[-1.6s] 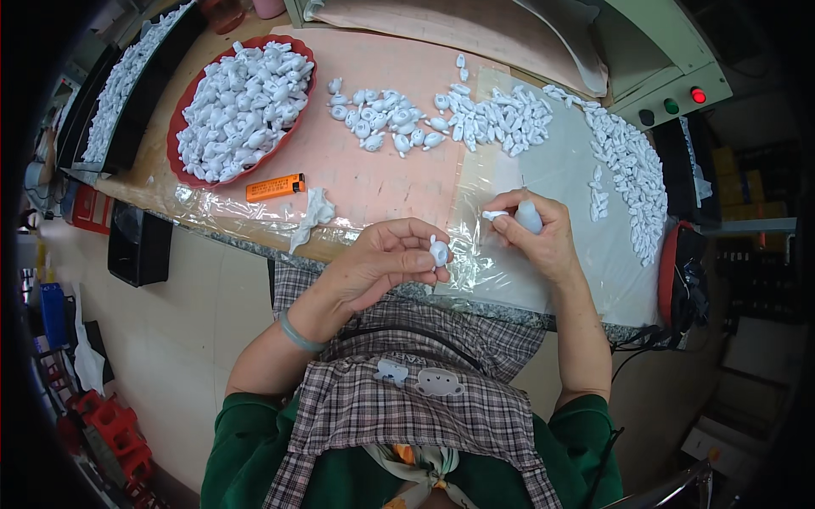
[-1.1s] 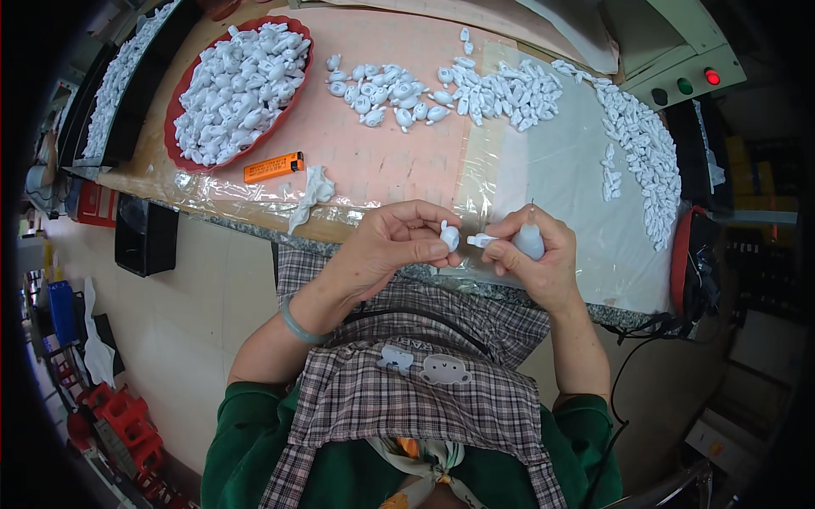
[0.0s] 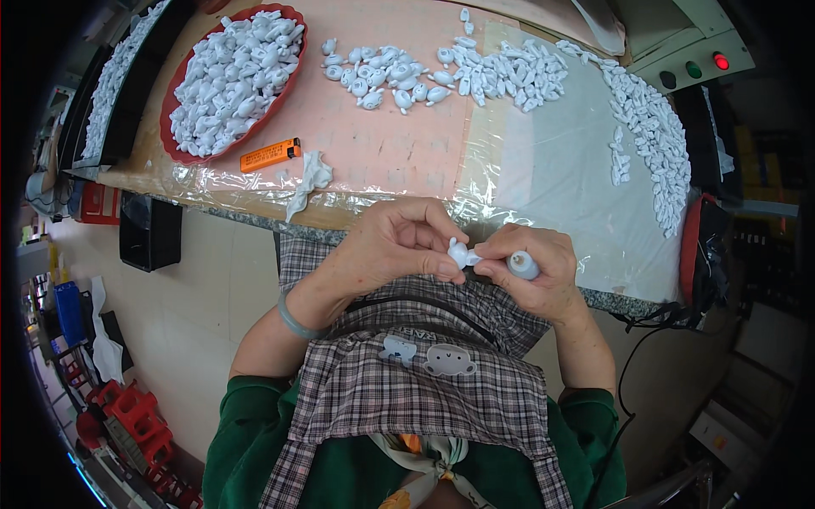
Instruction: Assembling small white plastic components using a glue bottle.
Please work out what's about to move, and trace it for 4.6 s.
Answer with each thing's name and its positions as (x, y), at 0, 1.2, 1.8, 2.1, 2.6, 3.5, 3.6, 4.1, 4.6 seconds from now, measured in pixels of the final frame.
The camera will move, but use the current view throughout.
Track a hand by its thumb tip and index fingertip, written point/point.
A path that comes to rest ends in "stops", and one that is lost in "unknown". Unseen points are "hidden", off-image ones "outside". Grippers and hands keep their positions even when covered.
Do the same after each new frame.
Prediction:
translucent glue bottle: (523, 265) (515, 295) (516, 292) (511, 291) (515, 253) (520, 247) (520, 248) (519, 247) (533, 228)
rounded white plastic body: (458, 253) (454, 292) (455, 280) (457, 263) (424, 224) hidden hidden hidden hidden
small white plastic insert: (474, 258) (467, 296) (467, 286) (468, 271) (441, 235) hidden hidden hidden hidden
rounded white plastic body: (371, 101) (371, 101) (371, 101) (371, 101) (371, 101) (371, 101) (371, 101) (393, 127) (423, 162)
left hand: (454, 266)/(460, 240) (446, 304)/(457, 281) (449, 295)/(460, 271) (452, 280)/(464, 253) (421, 240)/(433, 212) (306, 80)/(313, 56) (343, 95)/(349, 79) (375, 110)/(376, 96) (407, 164)/(431, 143)
right hand: (476, 266)/(486, 252) (466, 306)/(475, 291) (470, 295)/(478, 281) (469, 285)/(477, 267) (473, 257)/(484, 224) (491, 240)/(495, 226) (491, 241)/(495, 226) (488, 244)/(494, 227) (518, 236)/(530, 204)

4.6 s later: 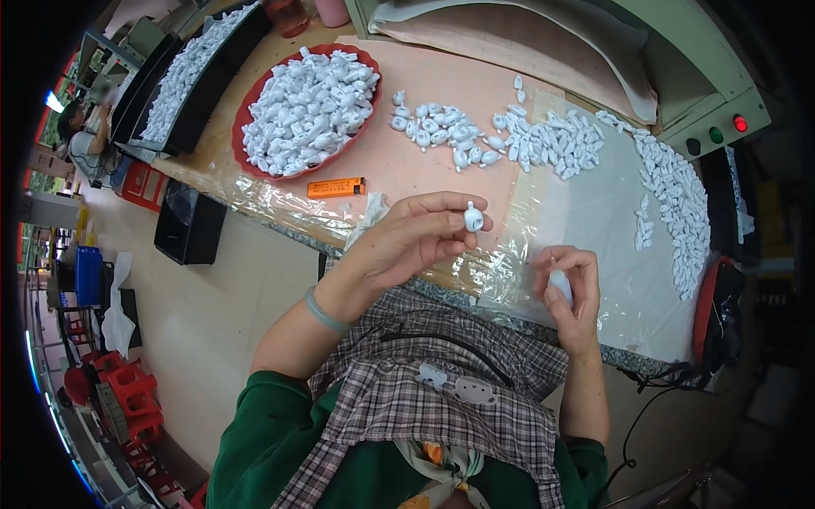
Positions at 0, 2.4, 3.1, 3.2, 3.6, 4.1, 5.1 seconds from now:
translucent glue bottle: (559, 285) (558, 301) (559, 294) (574, 289) (572, 240) (569, 186) (531, 290)
rounded white plastic body: (474, 219) (488, 268) (489, 264) (488, 263) (478, 267) (454, 269) (456, 294)
left hand: (461, 219)/(482, 203) (483, 274)/(493, 258) (484, 274)/(494, 254) (483, 271)/(492, 253) (471, 272)/(483, 255) (440, 268)/(455, 252) (446, 303)/(462, 278)
right hand: (546, 291)/(559, 264) (553, 318)/(579, 279) (555, 307)/(576, 273) (567, 297)/(586, 268) (564, 244)/(566, 219) (546, 189)/(554, 179) (497, 291)/(498, 285)

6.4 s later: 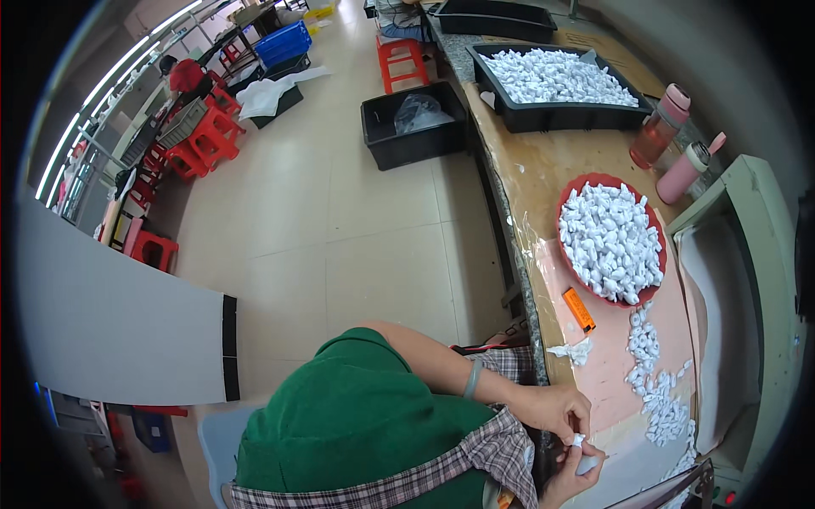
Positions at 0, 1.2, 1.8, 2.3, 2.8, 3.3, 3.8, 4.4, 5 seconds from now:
translucent glue bottle: (587, 464) (579, 463) (577, 471) (588, 454) (589, 464) (590, 464) (589, 465) (593, 466) (620, 472)
rounded white plastic body: (577, 439) (577, 436) (580, 442) (588, 423) (636, 312) hidden hidden hidden hidden
small white plastic insert: (581, 444) hidden hidden (589, 434) (640, 321) hidden hidden hidden hidden
rounded white plastic body: (635, 377) (635, 377) (635, 377) (635, 377) (635, 377) (635, 377) (634, 376) (622, 394) (607, 424)
left hand: (568, 443)/(583, 438) (566, 441)/(581, 438) (572, 444)/(586, 441) (581, 424)/(597, 420) (628, 322)/(643, 311) (650, 295)/(663, 294) (626, 379)/(634, 373) (616, 399)/(631, 394) (606, 419)/(613, 422)
right hand: (576, 445)/(579, 446) (571, 443)/(575, 446) (576, 450)/(580, 452) (580, 430)/(597, 430) (586, 443)/(595, 442) (589, 443)/(596, 444) (587, 446)/(596, 447) (587, 450)/(606, 447) (619, 470)/(630, 464)

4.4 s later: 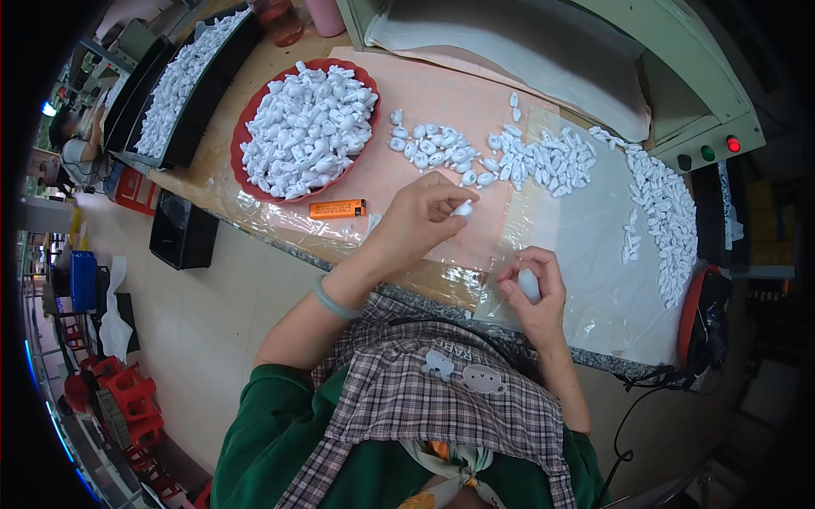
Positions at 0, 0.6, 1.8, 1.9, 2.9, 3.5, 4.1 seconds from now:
translucent glue bottle: (528, 285) (556, 270) (545, 287) (545, 287) (539, 294) (560, 246) (526, 183)
rounded white plastic body: (463, 209) (472, 256) (473, 265) (474, 268) (466, 261) (460, 250) (459, 251)
left hand: (463, 220)/(473, 197) (461, 258)/(481, 244) (460, 265)/(480, 256) (461, 266)/(481, 257) (460, 263)/(470, 252) (453, 253)/(462, 242) (454, 254)/(462, 243)
right hand: (503, 282)/(518, 259) (549, 273)/(560, 248) (547, 295)/(561, 259) (547, 294)/(561, 260) (527, 302)/(555, 273) (547, 250)/(564, 229) (515, 182)/(525, 163)

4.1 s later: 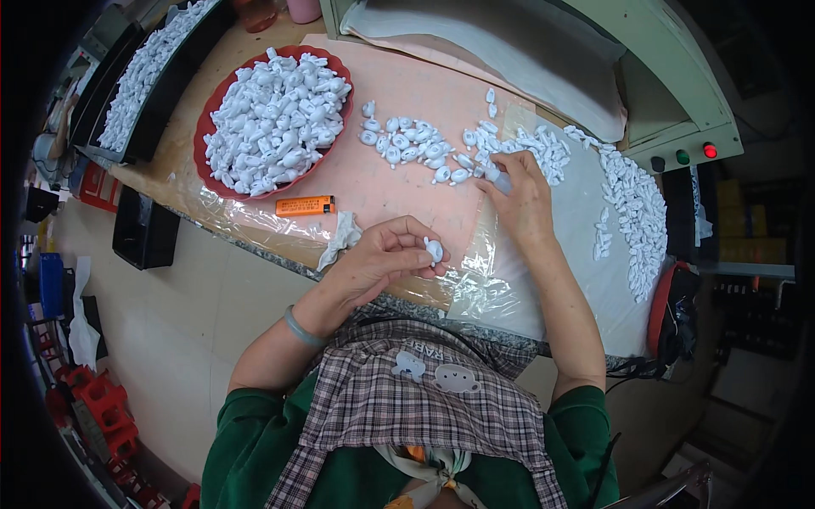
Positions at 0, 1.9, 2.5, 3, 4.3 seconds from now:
translucent glue bottle: (500, 181) (492, 290) (510, 288) (508, 285) (500, 282)
rounded white plastic body: (434, 251) hidden (461, 291) (462, 270) (441, 261)
small white plastic insert: hidden (454, 298) (474, 290) (474, 273) (461, 265)
right hand: (489, 179)/(500, 160) (456, 297)/(462, 295) (472, 290)/(483, 288) (474, 275)/(482, 276) (472, 272)/(477, 258)

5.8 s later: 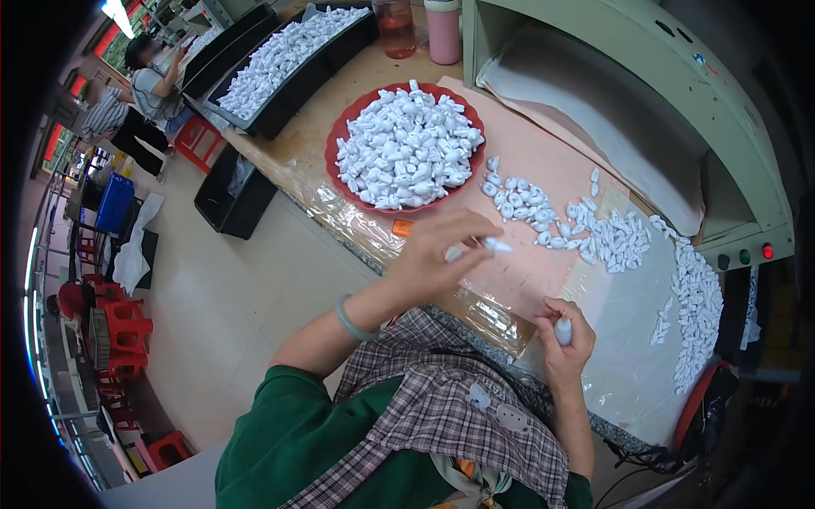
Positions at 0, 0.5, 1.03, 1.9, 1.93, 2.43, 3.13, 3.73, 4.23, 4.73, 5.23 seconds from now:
translucent glue bottle: (563, 331) (565, 334) (565, 338) (581, 330) (582, 329) (590, 330) (592, 347) (587, 348) stops
rounded white plastic body: (542, 238) (542, 238) (542, 238) (540, 251) (539, 253) (534, 279) (526, 314) stops
left hand: (485, 254)/(497, 235) (450, 172)/(466, 152) (525, 226)/(532, 216) (534, 256)/(548, 243) (532, 259)/(549, 245) (531, 289)/(543, 269) (516, 316)/(535, 304) (515, 316)/(533, 307) (518, 325)/(527, 319) stops
right hand: (539, 316)/(547, 303) (546, 324)/(554, 315) (544, 326)/(555, 317) (557, 318)/(563, 308) (558, 318)/(566, 307) (588, 329)/(596, 316) (604, 352)/(614, 320) (592, 355)/(608, 326) (592, 358)/(609, 328) (581, 367)/(603, 337) (583, 362)/(603, 334)

